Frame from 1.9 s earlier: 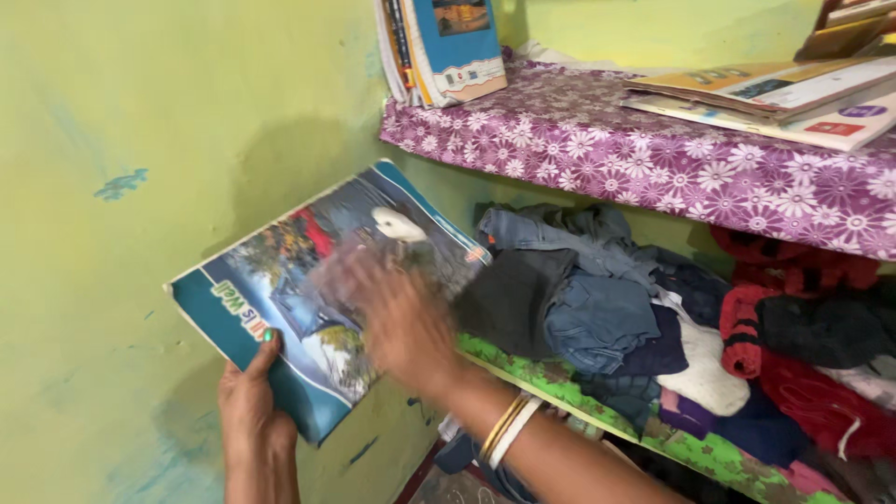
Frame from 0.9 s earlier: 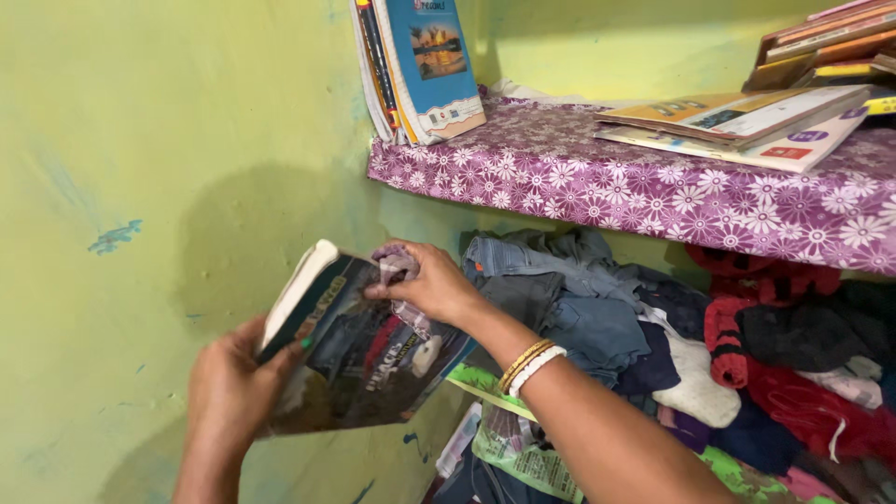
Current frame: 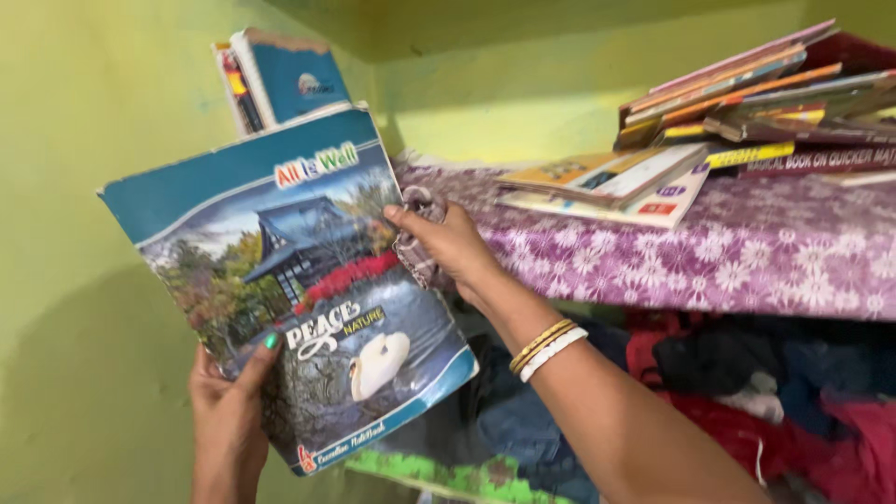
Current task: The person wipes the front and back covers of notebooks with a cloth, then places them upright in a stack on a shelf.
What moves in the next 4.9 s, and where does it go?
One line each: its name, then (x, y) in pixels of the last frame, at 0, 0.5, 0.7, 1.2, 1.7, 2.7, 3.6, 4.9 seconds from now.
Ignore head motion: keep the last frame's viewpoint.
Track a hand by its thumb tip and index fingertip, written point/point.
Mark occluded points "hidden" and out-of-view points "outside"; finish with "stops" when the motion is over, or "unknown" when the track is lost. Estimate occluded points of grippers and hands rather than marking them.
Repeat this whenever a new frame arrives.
teal notebook with swan picture: (311, 287) (372, 157) (396, 144) (362, 158) (344, 160) (343, 163) (382, 118) (333, 163)
purple-grey checked cloth: (419, 231) (510, 139) (535, 189) (530, 190) stops
left hand: (271, 343)/(239, 312) (360, 182)/(322, 167) (382, 163)/(356, 145) (357, 170)/(327, 161) (344, 176)/(301, 144) (357, 213)/(346, 158) (341, 188)/(314, 168) (360, 220)/(336, 182)
right hand: (393, 213)/(396, 215) (483, 163)/(485, 144) (494, 198)/(498, 191) (403, 175)/(414, 144) (374, 185)/(392, 170) (367, 185)/(393, 168) (393, 102)/(383, 103) (369, 198)/(389, 166)

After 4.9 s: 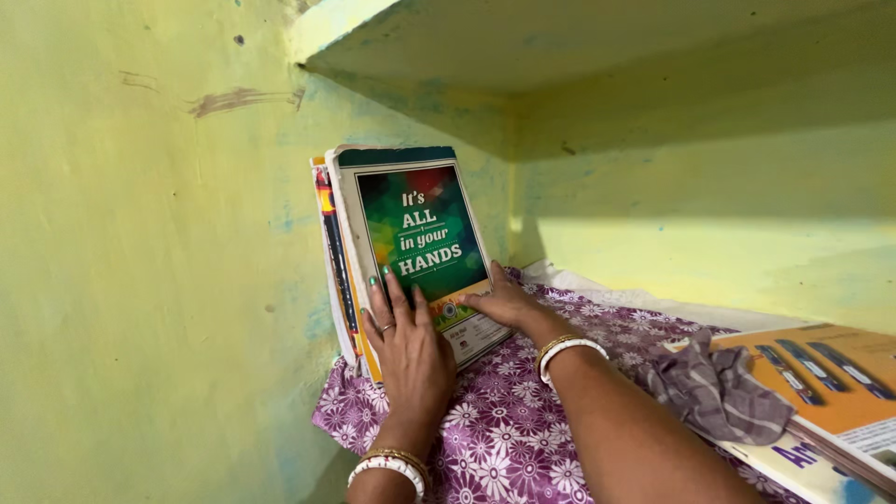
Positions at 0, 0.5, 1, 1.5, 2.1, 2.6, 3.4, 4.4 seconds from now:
teal notebook with swan picture: (420, 255) (420, 252) (421, 257) (423, 253) (421, 252) (421, 255) (425, 252) (414, 273)
yellow-orange scrapbook: (833, 389) (833, 389) (833, 389) (833, 389) (833, 389) (833, 389) (833, 389) outside
left hand: (433, 340)/(411, 286) (444, 340)/(422, 281) (461, 347)/(427, 281) (457, 337)/(439, 286) (452, 334)/(439, 287) (456, 330)/(449, 289) (441, 327)/(445, 289) (694, 379)/(681, 343)
right hand: (460, 300)/(496, 258) (462, 302)/(503, 267) (468, 319)/(504, 275) (458, 296)/(488, 253) (458, 300)/(487, 256) (453, 290)/(486, 250) (447, 290)/(479, 250) (701, 340)/(720, 328)

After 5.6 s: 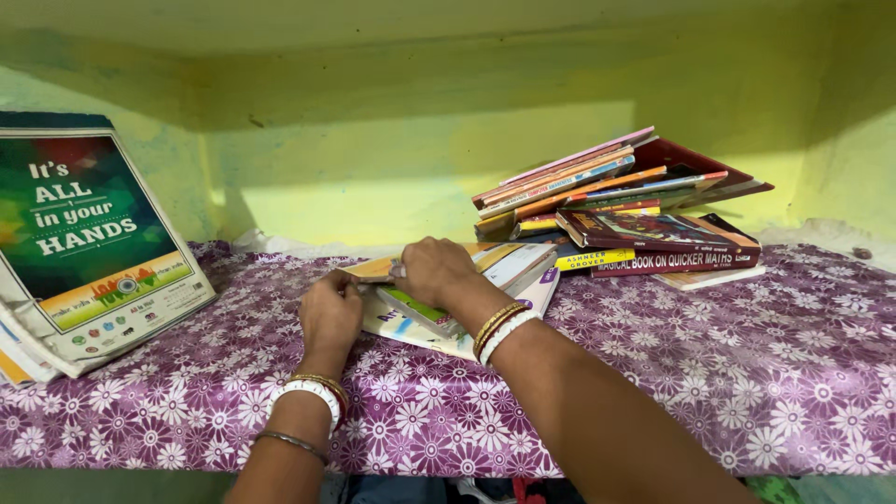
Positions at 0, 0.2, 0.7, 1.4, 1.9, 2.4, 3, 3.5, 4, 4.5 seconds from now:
purple-grey checked cloth: (398, 269) (401, 215) (449, 153) (473, 261) (362, 314) outside outside outside outside outside
yellow-orange scrapbook: (455, 263) (384, 219) (390, 182) (350, 298) (116, 497) outside outside outside outside outside
left hand: (350, 287)/(353, 281) (348, 287)/(342, 278) (342, 267)/(350, 276) (263, 318)/(277, 303) outside outside outside outside outside outside
right hand: (391, 279)/(413, 275) (400, 224)/(412, 220) (430, 126)/(441, 132) (436, 267)/(426, 267) (351, 265)/(326, 284) outside outside outside outside outside

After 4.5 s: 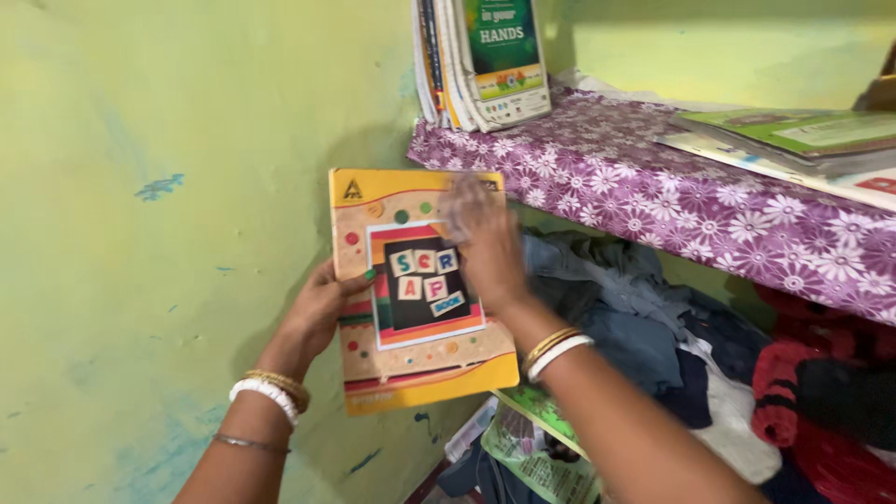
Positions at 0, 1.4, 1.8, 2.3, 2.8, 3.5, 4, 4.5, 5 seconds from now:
purple-grey checked cloth: (463, 207) (431, 223) (470, 229) (406, 259) (396, 342) (501, 253) (504, 286) (494, 263) (450, 281)
yellow-orange scrapbook: (423, 287) (405, 328) (404, 347) (383, 345) (328, 311) (370, 312) (392, 327) (404, 335) (391, 338)
left hand: (369, 276)/(374, 260) (341, 314)/(340, 298) (318, 345)/(320, 330) (301, 369)/(298, 353) (273, 368)/(254, 356) (301, 331)/(294, 317) (318, 318)/(321, 301) (347, 303)/(348, 287) (345, 275)/(302, 244)
right hand: (461, 227)/(448, 186) (424, 228)/(427, 207) (470, 248)/(462, 208) (418, 295)/(393, 270) (411, 359)/(387, 347) (490, 279)/(485, 241) (500, 273)/(494, 262) (494, 273)/(484, 242) (427, 289)/(432, 273)

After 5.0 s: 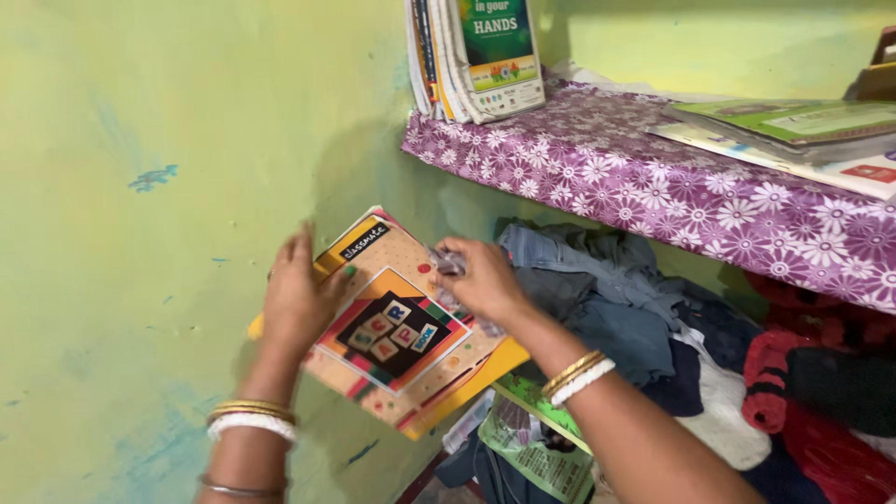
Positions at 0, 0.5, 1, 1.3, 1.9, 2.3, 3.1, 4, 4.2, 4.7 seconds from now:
purple-grey checked cloth: (451, 273) (414, 309) (490, 234) (337, 280) (494, 277) (492, 236) (402, 300) (357, 267) (451, 239) (471, 263)
yellow-orange scrapbook: (392, 329) (382, 327) (396, 343) (399, 323) (398, 322) (409, 332) (379, 288) (408, 271) (385, 269) (386, 284)
left hand: (348, 266)/(306, 235) (358, 299)/(362, 283) (326, 292)/(331, 277) (318, 271)/(329, 261) (308, 294)/(324, 288) (361, 355)/(358, 330) (346, 305)/(334, 279) (357, 277)/(357, 245) (339, 281)/(335, 252) (323, 287)/(239, 247)
right hand: (428, 281)/(433, 266) (407, 303)/(409, 275) (482, 243)/(473, 199) (387, 302)/(335, 273) (459, 262)/(460, 254) (489, 241)/(491, 224) (421, 342)/(395, 314) (392, 311)/(357, 273) (462, 260)/(452, 229) (444, 259)/(448, 251)

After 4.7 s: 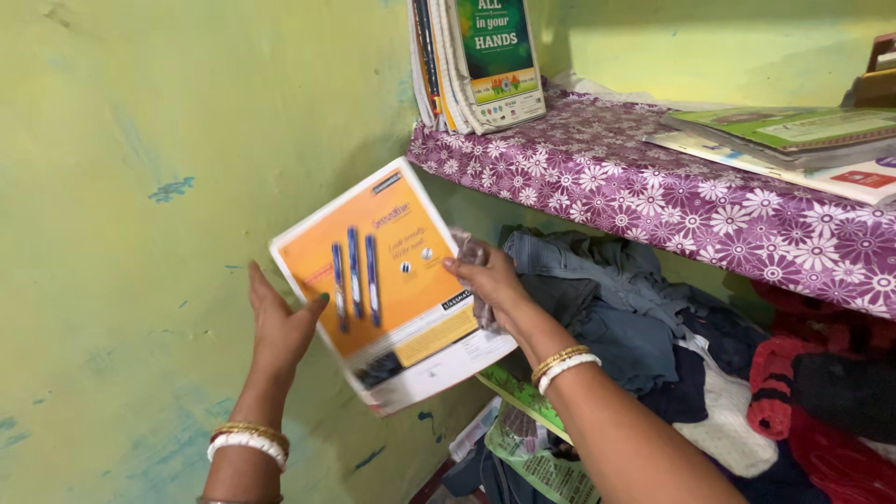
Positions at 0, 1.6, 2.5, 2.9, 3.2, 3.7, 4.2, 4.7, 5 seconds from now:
purple-grey checked cloth: (472, 266) (489, 240) (345, 344) (495, 252) (386, 260) (444, 259) (384, 283) (374, 249) (493, 217)
yellow-orange scrapbook: (389, 287) (405, 360) (394, 305) (367, 315) (423, 330) (403, 332) (392, 289) (424, 341) (401, 336)
left hand: (329, 291)/(248, 252) (331, 349)/(324, 330) (316, 322)/(302, 304) (307, 312)/(289, 298) (363, 305)/(354, 282) (368, 291)/(371, 272) (349, 251)/(336, 249) (371, 278)/(378, 266) (341, 276)/(342, 263)
right hand: (446, 263)/(449, 255) (487, 245)/(478, 228) (385, 348)/(353, 321) (507, 278)/(487, 248) (414, 299)/(385, 263) (432, 279)/(426, 245) (390, 300)/(386, 274) (412, 279)/(371, 226) (497, 241)/(502, 183)

